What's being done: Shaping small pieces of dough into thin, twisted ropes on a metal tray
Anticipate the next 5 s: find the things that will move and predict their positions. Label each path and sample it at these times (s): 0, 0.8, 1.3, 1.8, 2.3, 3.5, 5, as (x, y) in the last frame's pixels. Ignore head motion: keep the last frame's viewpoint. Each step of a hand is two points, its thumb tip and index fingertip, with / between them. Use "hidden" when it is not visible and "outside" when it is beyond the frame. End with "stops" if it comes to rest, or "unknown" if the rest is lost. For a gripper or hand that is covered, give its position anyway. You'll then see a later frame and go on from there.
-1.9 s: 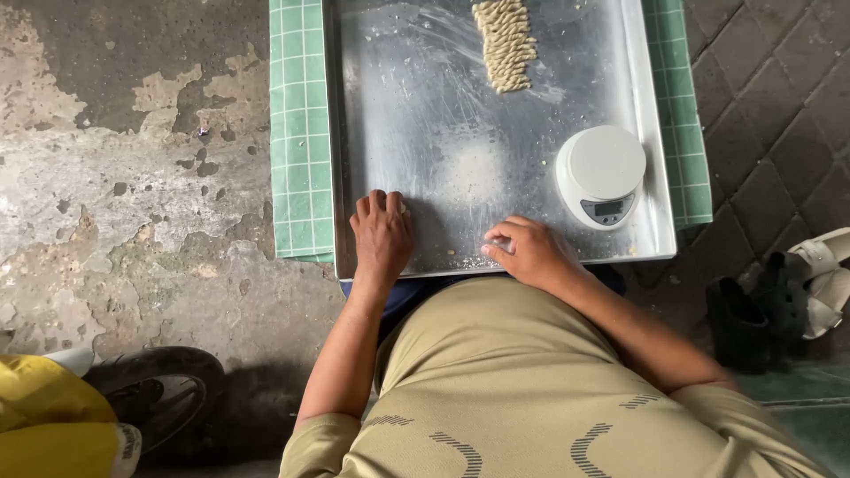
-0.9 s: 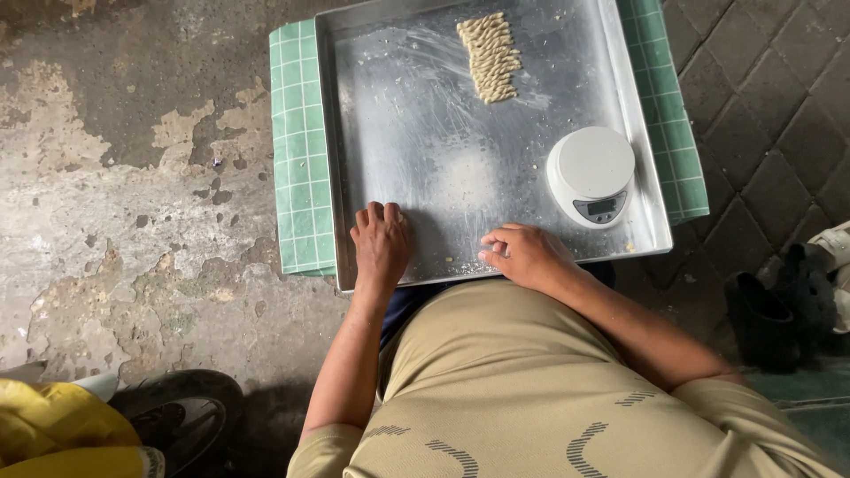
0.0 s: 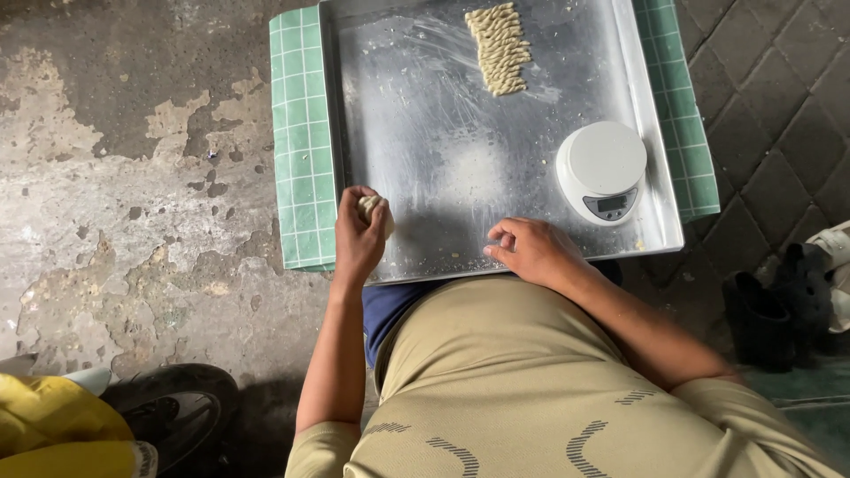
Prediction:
large lump of dough: (373, 212) (393, 225) (381, 209) (398, 196) (401, 196) (397, 209) (427, 269)
left hand: (388, 203)/(377, 195) (413, 230)/(385, 210) (389, 204)/(375, 195) (406, 199)/(401, 184) (408, 193)/(398, 198) (406, 211)/(397, 203) (347, 191)/(441, 152)
right hand: (489, 251)/(493, 238) (488, 251)/(493, 239) (488, 251)/(492, 238) (487, 252)/(491, 237) (486, 251)/(490, 237) (485, 251)/(490, 237) (394, 278)/(409, 268)

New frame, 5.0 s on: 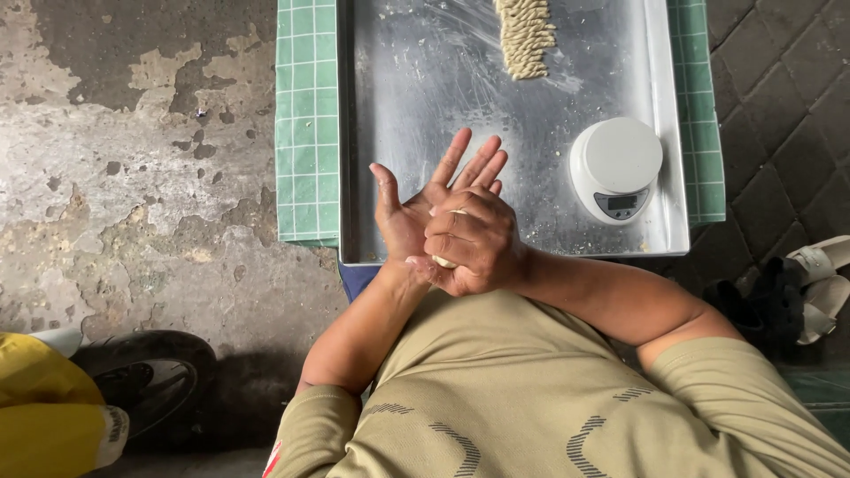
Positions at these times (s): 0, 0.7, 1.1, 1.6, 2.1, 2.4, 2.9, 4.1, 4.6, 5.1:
large lump of dough: (445, 252) (472, 199) (446, 214) (432, 197) (469, 222) (469, 190) (433, 195) (467, 220) (455, 206) (438, 192)
left hand: (366, 164)/(468, 131) (461, 224)/(457, 136) (431, 178)/(440, 212) (360, 178)/(431, 138) (383, 180)/(465, 151) (469, 200)/(444, 134) (436, 173)/(447, 185) (409, 182)/(461, 137) (474, 185)/(470, 191) (463, 195)/(439, 175)
right hand: (412, 259)/(427, 250) (495, 168)/(459, 154) (523, 194)/(473, 123) (413, 249)/(401, 195) (430, 219)/(456, 226) (484, 167)/(451, 172) (514, 219)/(457, 134) (429, 247)/(444, 221) (532, 195)/(504, 108) (444, 204)/(445, 183)

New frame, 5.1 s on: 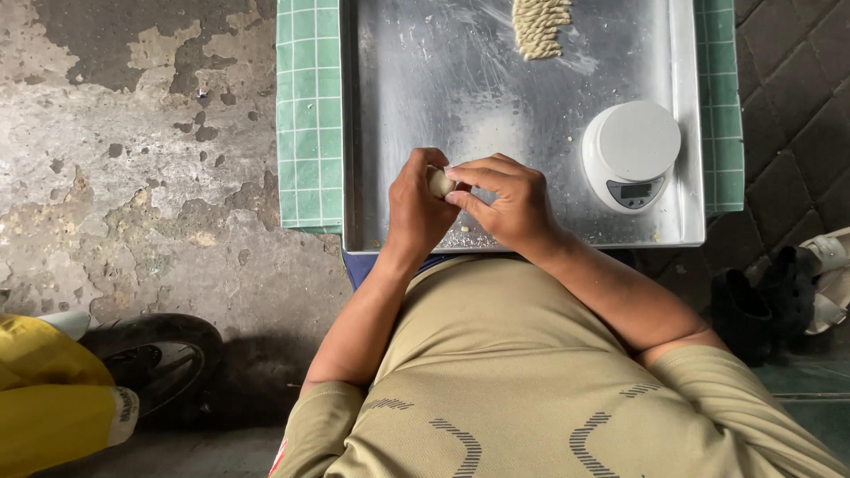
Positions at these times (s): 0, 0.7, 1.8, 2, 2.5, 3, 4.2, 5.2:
large lump of dough: (440, 183) (430, 185) (388, 180) (381, 186) stops
small piece of dough: hidden (466, 185) (486, 187) (486, 186) (487, 188) (484, 190) (639, 142) (646, 141)
left hand: (466, 185)/(441, 164) (441, 189)/(427, 158) (418, 175)/(388, 133) (443, 183)/(433, 148) (481, 198)/(479, 189) (478, 197)/(478, 191) (385, 174)/(386, 165) (403, 187)/(386, 161)
right hand: (447, 195)/(447, 173) (468, 188)/(462, 184) (483, 193)/(491, 178) (481, 192)/(489, 179) (481, 198)/(487, 176) (483, 196)/(487, 180) (642, 144)/(644, 142) (503, 233)/(503, 221)

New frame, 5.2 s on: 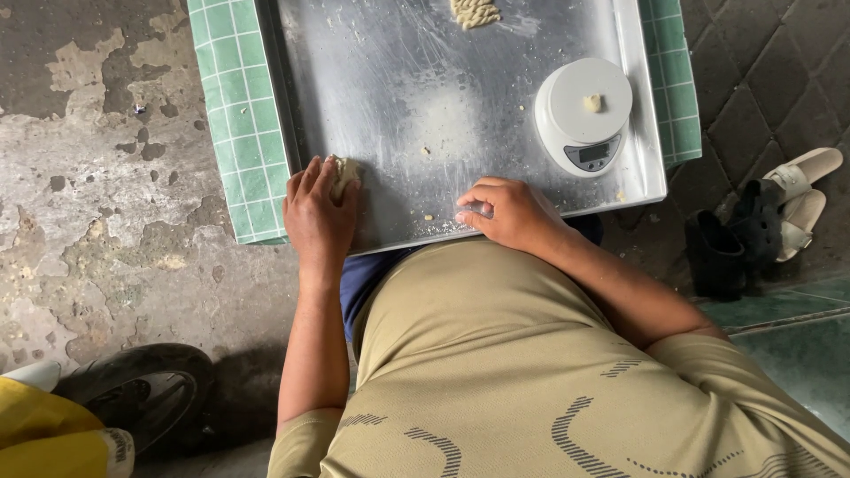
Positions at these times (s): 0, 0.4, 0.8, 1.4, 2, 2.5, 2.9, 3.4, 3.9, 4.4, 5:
small piece of dough: (592, 102) (592, 102) (593, 102) (486, 150) (441, 193) (443, 187) (438, 197) stops
left hand: (355, 185)/(332, 160) (357, 180)/(334, 160) (336, 176)/(325, 155) (452, 195)/(450, 170) (446, 194)/(442, 186) (452, 202)/(446, 184) (443, 196)/(441, 188) (451, 204)/(444, 187) (441, 197)/(440, 191) (446, 201)/(447, 186) (446, 203)/(443, 191)
right hand: (464, 218)/(462, 205) (463, 216)/(462, 203) (581, 106)/(593, 86) (491, 149)/(490, 147) (440, 189)/(442, 175) (448, 183)/(448, 201) (441, 185)/(434, 204) (439, 195)/(440, 207) (438, 191)/(430, 203) (439, 191)/(444, 213) (437, 194)/(443, 216)

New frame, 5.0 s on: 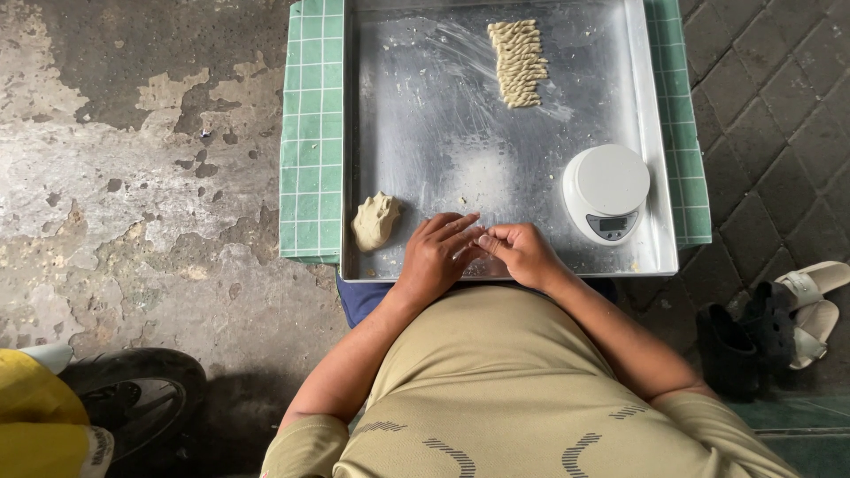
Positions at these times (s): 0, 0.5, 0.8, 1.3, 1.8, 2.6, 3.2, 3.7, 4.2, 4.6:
small piece of dough: (477, 238) hidden hidden hidden hidden hidden hidden (503, 218) (492, 223) hidden
left hand: (482, 245)/(481, 233) (480, 241)/(478, 234) (483, 251)/(480, 230) (476, 242)/(479, 234) (479, 244)/(479, 241) (478, 243)/(477, 240) (479, 243)/(478, 233) (472, 231)/(463, 199) (480, 267)/(473, 264) (467, 266)/(468, 260)
right hand: (476, 235)/(477, 256) (475, 234)/(474, 247) (474, 234)/(473, 248) (468, 243)/(472, 244) (478, 229)/(473, 249) (469, 242)/(471, 247) (477, 233)/(468, 233) (503, 216)/(494, 209) (488, 226)/(490, 209) (480, 202)/(473, 184)

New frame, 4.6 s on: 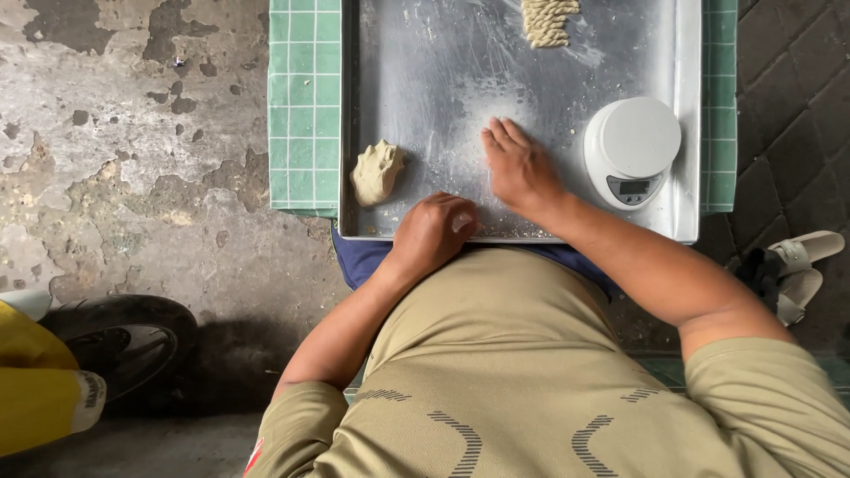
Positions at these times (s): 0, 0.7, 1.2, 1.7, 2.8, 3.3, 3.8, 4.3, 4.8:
left hand: (473, 226)/(475, 220) (477, 219)/(479, 211) (479, 222)/(480, 218) (479, 223)/(481, 217) (474, 225)/(477, 220) (473, 201)/(476, 191) (480, 180)/(475, 129) (471, 167)/(473, 117) (481, 171)/(480, 120)
right hand: (492, 156)/(484, 135) (441, 146)/(457, 90) (427, 97)/(449, 42) (436, 134)/(452, 81) (436, 174)/(453, 113) (497, 45)/(469, 40) (492, 175)/(482, 132) (480, 155)/(476, 108) (491, 162)/(483, 127)

